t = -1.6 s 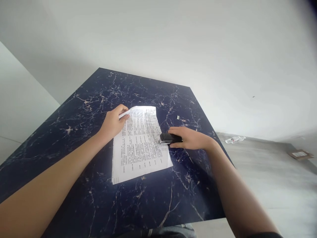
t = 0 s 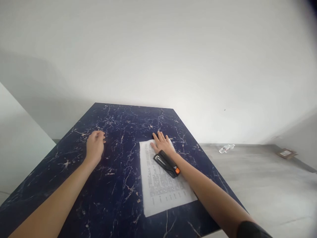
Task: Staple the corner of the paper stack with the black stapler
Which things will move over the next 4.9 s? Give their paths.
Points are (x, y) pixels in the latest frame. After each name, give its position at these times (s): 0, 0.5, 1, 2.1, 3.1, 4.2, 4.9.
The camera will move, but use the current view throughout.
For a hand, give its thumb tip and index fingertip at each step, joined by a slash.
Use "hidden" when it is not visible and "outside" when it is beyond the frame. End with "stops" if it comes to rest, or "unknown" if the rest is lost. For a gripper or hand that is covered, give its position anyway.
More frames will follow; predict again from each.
stack of printed paper: (162, 177) (99, 178) (130, 186) (142, 180) stops
black stapler with orange button: (167, 163) (106, 160) (135, 170) (141, 147) (139, 147) (143, 144) (144, 143)
left hand: (102, 132)/(104, 133) (78, 135)/(80, 135) (96, 133)/(98, 134) (126, 147)/(129, 146) (132, 156)/(131, 146) (126, 141)/(129, 135) (134, 151)/(134, 147)
right hand: (150, 142)/(153, 133) (98, 140)/(102, 131) (126, 150)/(122, 144) (144, 148)/(140, 142) (144, 148)/(141, 143) (143, 147)/(143, 139) (141, 155)/(133, 155)

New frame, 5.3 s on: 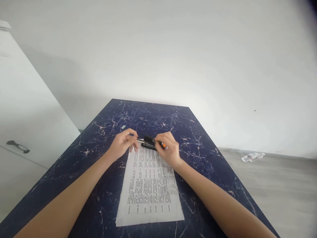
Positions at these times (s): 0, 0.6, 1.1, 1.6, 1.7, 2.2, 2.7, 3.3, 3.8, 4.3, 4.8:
stack of printed paper: (150, 181) (150, 181) (150, 181) (150, 181) (150, 181) (150, 181) (150, 181) (150, 181) (150, 181) (143, 169) (138, 156)
black stapler with orange button: (153, 143) (154, 144) (152, 143) (152, 144) (151, 144) (152, 144) (151, 144) (151, 156) (158, 147) (178, 144) (173, 156)
short strip of staples: (123, 127) (125, 134) (128, 135) (131, 133) (131, 133) (140, 140) hidden hidden hidden hidden hidden
left hand: (135, 136)/(136, 137) (122, 135)/(126, 134) (126, 136)/(128, 136) (132, 134)/(133, 130) (131, 134)/(132, 130) (139, 141)/(140, 140) (139, 142)/(141, 142) (141, 159)/(145, 147) (146, 154)/(147, 138) (137, 139)/(140, 137) (128, 132)/(131, 131)
right hand: (160, 141)/(155, 140) (178, 133)/(174, 134) (154, 146)/(150, 136) (154, 146)/(150, 137) (154, 146)/(150, 137) (154, 146)/(150, 137) (154, 146)/(150, 138) (153, 155)/(148, 147) (158, 150)/(155, 141) (177, 148)/(175, 140) (173, 159)/(168, 152)

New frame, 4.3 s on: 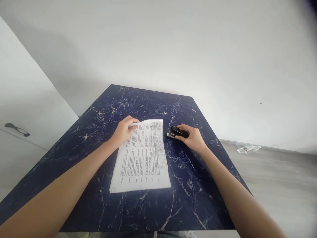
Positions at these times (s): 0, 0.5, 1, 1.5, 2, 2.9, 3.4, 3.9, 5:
stack of printed paper: (142, 155) (137, 142) (136, 144) (135, 143) (136, 142) (136, 141) (135, 142) (135, 142) (170, 152)
black stapler with orange button: (178, 133) (173, 144) (172, 146) (168, 146) (166, 145) (165, 146) (167, 145) (180, 136) (193, 171)
left hand: (137, 126)/(140, 124) (127, 119)/(130, 117) (133, 123)/(137, 118) (154, 158)/(162, 141) (155, 156)/(162, 141) (155, 156)/(164, 144) (155, 156)/(163, 143) (152, 145)/(159, 133) (121, 118)/(122, 118)
right hand: (177, 137)/(176, 129) (172, 147)/(168, 140) (170, 150)/(165, 143) (166, 139)/(171, 148) (165, 139)/(171, 149) (165, 140)/(167, 147) (164, 142)/(165, 145) (178, 140)/(181, 139) (195, 139)/(188, 135)

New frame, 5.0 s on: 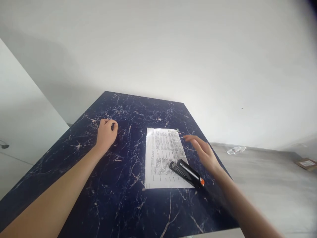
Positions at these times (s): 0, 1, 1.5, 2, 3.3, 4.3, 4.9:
stack of printed paper: (165, 157) (117, 156) (146, 162) (160, 157) (135, 162) (145, 161) (145, 161)
black stapler with orange button: (187, 174) (137, 162) (166, 175) (180, 173) (155, 178) (161, 174) (143, 144)
left hand: (116, 125)/(117, 125) (94, 122)/(97, 123) (114, 124)/(118, 125) (116, 124)/(120, 124) (112, 124)/(117, 124) (138, 162)/(146, 148) (139, 150)/(140, 141)
right hand: (187, 144)/(181, 139) (115, 132)/(115, 123) (146, 150)/(142, 140) (140, 133)/(138, 124) (115, 132)/(112, 122) (162, 171)/(161, 169) (145, 144)/(140, 138)

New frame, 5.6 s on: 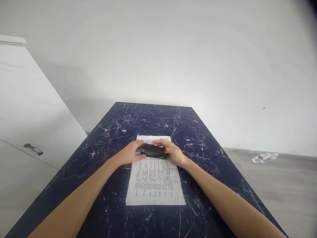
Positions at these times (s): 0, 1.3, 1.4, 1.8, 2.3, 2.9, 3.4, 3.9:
short strip of staples: hidden hidden hidden hidden (187, 141) (191, 141) (195, 141) (195, 141)
left hand: (146, 156)/(148, 148) (143, 142)/(142, 137) (150, 150)/(147, 143) (156, 157)/(153, 152) (124, 134)/(126, 130) (121, 138)/(122, 138) (139, 141)/(142, 142) (143, 150)/(146, 148)
right hand: (167, 152)/(154, 143) (157, 153)/(157, 145) (155, 156)/(156, 143) (158, 161)/(152, 160) (184, 136)/(180, 136) (186, 136)/(183, 136) (158, 148)/(158, 146) (156, 156)/(154, 148)

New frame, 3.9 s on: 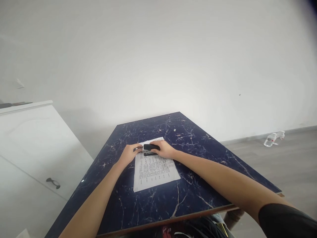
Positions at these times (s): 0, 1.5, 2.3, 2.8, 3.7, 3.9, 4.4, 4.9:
stack of printed paper: (154, 165) (154, 165) (154, 164) (138, 151) (136, 150) (137, 151) (141, 152) (144, 152)
black stapler with orange button: (152, 149) (151, 157) (166, 134) (166, 137) (157, 150) (157, 151) stops
left hand: (141, 149)/(143, 148) (148, 162)/(148, 155) (141, 151)/(138, 150) (125, 141)/(125, 139) (124, 139)/(124, 139) (125, 139)/(125, 140) (130, 140)/(129, 140) (132, 141)/(132, 141)
right hand: (151, 150)/(149, 146) (150, 155)/(148, 153) (165, 134)/(166, 133) (165, 136)/(165, 134) (154, 151)/(153, 150) (155, 133)/(152, 136) (151, 132)/(147, 129) (144, 146)/(143, 144)

